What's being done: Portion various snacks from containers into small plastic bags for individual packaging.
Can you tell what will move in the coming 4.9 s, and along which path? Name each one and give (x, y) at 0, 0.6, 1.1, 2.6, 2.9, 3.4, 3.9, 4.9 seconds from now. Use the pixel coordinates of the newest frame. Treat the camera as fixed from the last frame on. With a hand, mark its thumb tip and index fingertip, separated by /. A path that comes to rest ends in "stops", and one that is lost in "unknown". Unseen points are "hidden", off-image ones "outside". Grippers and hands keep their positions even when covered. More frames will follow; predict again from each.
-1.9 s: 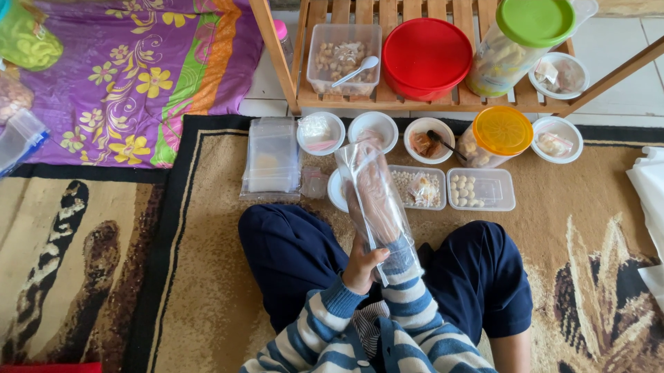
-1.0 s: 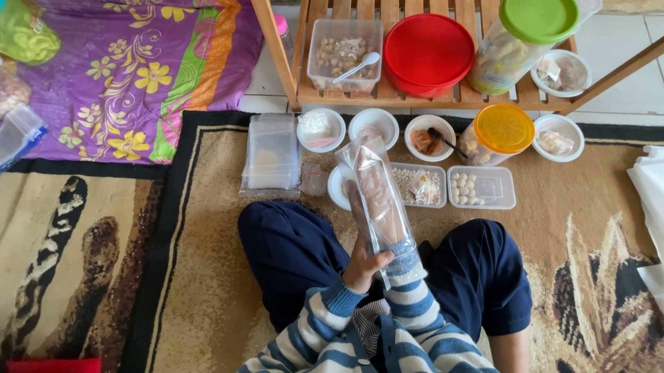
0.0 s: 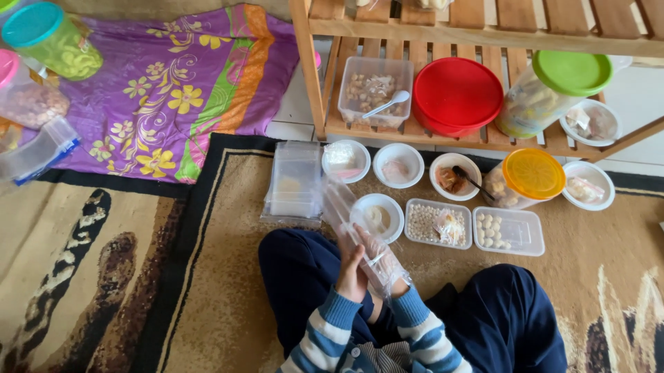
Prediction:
clear plastic bag: (351, 223) (291, 200) (305, 198) (306, 199) (311, 199) (313, 213) (310, 212) (339, 195)
round red lid: (458, 92) (458, 92) (469, 89) (591, 90) (567, 92) stops
left hand: (362, 240)/(338, 223) (298, 228)/(299, 206) (313, 232)/(313, 204) (315, 229)/(310, 205) (318, 230)/(313, 205) (321, 245)/(317, 217) (321, 246)/(316, 219) (340, 209)/(352, 191)
right hand: (341, 242)/(337, 226) (414, 196)/(424, 169) (460, 138)/(450, 106) (568, 135)/(582, 84) (512, 120)/(541, 72) (466, 134)/(469, 135) (450, 130)/(459, 127) (405, 227)/(415, 220)

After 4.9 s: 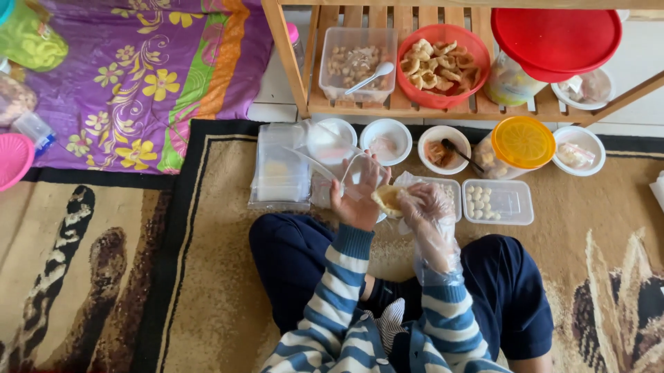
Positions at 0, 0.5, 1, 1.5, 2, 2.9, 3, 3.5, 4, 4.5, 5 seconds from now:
clear plastic bag: (330, 164) (334, 164) (337, 166) (328, 171) (304, 214) (262, 205) (262, 204) (261, 204) (263, 199) (251, 202) (249, 202)
round red lid: (556, 31) (556, 31) (556, 31) (556, 31) (554, 22) (453, 49) (444, 55) (440, 63) (431, 61) stops
round green lid: (571, 30) (571, 30) (571, 30) (571, 30) (571, 30) (571, 30) (571, 30) (571, 30) (549, 33) stops
round puffed cracker: (388, 199) (375, 198) (355, 180) (315, 160) (295, 191) (248, 184) (248, 182) (247, 181) (250, 178) (236, 184) (235, 186)
left hand: (332, 178)/(343, 158) (326, 196)/(344, 163) (331, 196)/(354, 162) (316, 197)/(342, 167) (291, 235)/(316, 217) (254, 241)/(277, 209) (255, 240)/(277, 208) (255, 240)/(277, 206) (255, 234)/(277, 203) (246, 233)/(264, 204) (246, 234)/(263, 205)
right hand: (397, 190)/(408, 183) (382, 191)/(398, 191) (371, 203)/(374, 198) (434, 170)/(433, 169) (542, 86)/(548, 34) (441, 93)/(423, 67) (430, 93)/(420, 66) (406, 108)/(414, 76) (547, 54)/(543, 21) (542, 50)/(543, 49) (524, 48)/(543, 36)

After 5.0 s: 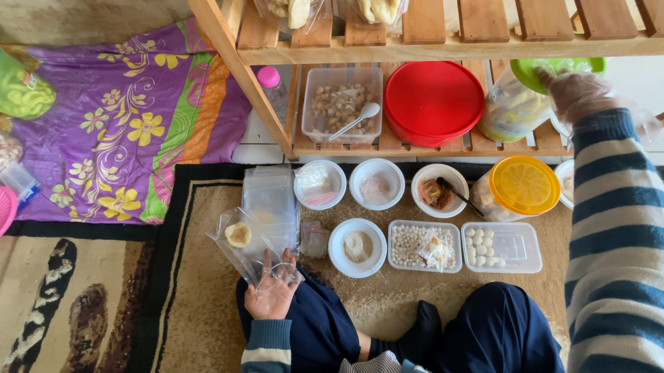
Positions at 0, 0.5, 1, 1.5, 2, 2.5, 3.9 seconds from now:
right hand: (530, 83)/(549, 69) (558, 95)/(545, 67) (547, 86)/(549, 69) (560, 78)/(567, 65) (562, 87)/(574, 72) (598, 68)/(604, 86) (592, 67)/(619, 63)

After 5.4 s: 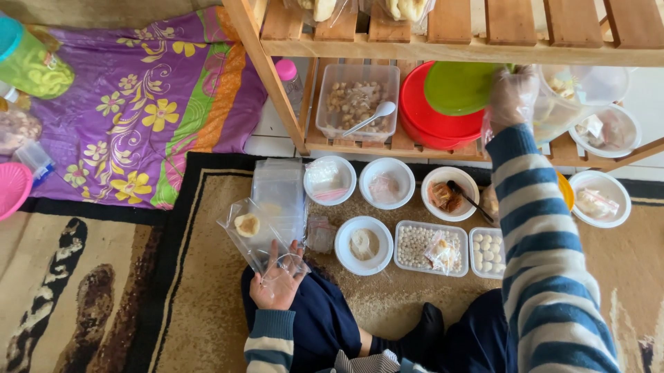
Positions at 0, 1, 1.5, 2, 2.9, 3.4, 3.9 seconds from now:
round green lid: (465, 87) (445, 103) stops
right hand: (504, 74)/(501, 71) (541, 109)/(554, 108) (569, 133)/(547, 110) (553, 115)/(572, 106) (572, 108)/(570, 101) (524, 119)/(548, 105) (573, 77)/(572, 92)

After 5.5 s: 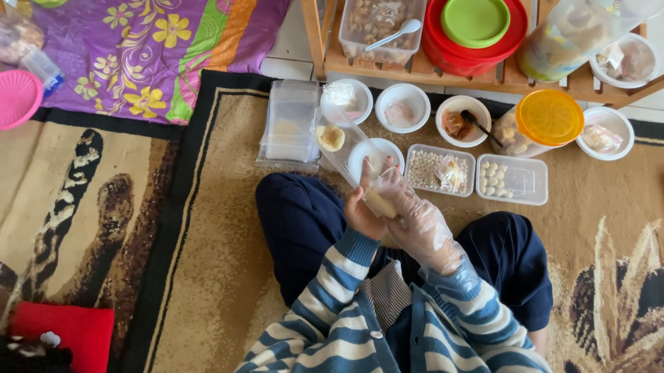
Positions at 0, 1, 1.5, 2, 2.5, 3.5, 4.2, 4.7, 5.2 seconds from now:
clear plastic bag: (353, 161) (384, 190) (391, 195) (389, 196) (395, 194) (396, 191) (377, 180) (379, 167) (296, 183)
round puffed cracker: (330, 138) (354, 174) (357, 173) (354, 172) (363, 172) (361, 159) (350, 165) (344, 161) (294, 173)
oblong pale cracker: (380, 202) (382, 198) (373, 194) (363, 175) (362, 190) (361, 185) (348, 183) (348, 179) (290, 186)
left hand: (360, 186)/(366, 156) (316, 178)/(339, 133) (333, 168)/(354, 136) (350, 170)/(362, 137) (351, 160)/(360, 145) (354, 158)/(356, 135) (329, 154)/(338, 150) (321, 157)/(340, 154) (271, 170)/(286, 162)
right hand: (387, 211)/(378, 196) (396, 207)/(390, 189) (396, 215)/(389, 200) (379, 212)/(371, 200) (383, 203)/(369, 189) (375, 196)/(372, 179) (410, 189)/(404, 172) (486, 184)/(482, 167) (479, 68)/(478, 44)

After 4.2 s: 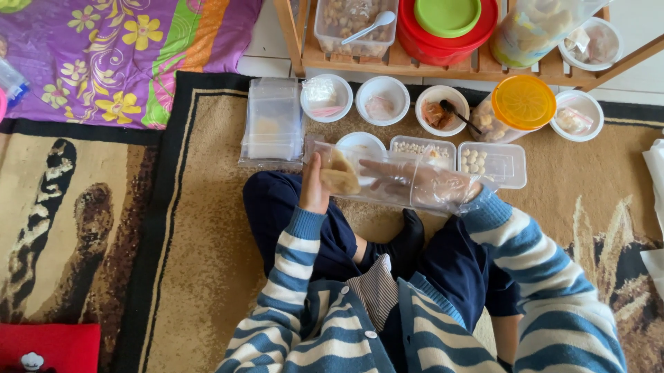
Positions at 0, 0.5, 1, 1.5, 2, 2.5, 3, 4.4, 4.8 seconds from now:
clear plastic bag: (368, 176) (369, 163) (287, 184) (292, 181) (289, 169) (292, 162) (289, 161) (281, 162) (278, 163)
round green lid: (447, 12) (447, 12) (458, 23) (469, 11) (597, 3) (593, 2) outside outside hidden
round puffed cracker: (340, 163) (334, 159) (283, 174) (289, 175) hidden hidden hidden hidden hidden
oblong pale cracker: (339, 181) (339, 177) (281, 188) (285, 186) (278, 177) (282, 174) (284, 170) (272, 170) (270, 170)
left hand: (318, 153)/(327, 148) (310, 156)/(329, 152) (261, 172)/(275, 163) (264, 172)/(278, 165) (259, 170)/(277, 161) (262, 167)/(280, 157) (264, 162)/(283, 154) (253, 159)/(270, 154) (251, 162)/(268, 154)
right hand: (401, 184)/(395, 167) (475, 175)/(470, 158) (462, 60)/(460, 36) (461, 44)/(462, 31) (563, 29)/(565, 16) (542, 50)/(559, 10) (515, 127)/(530, 96) (519, 175)/(526, 175) (509, 179)/(515, 176)

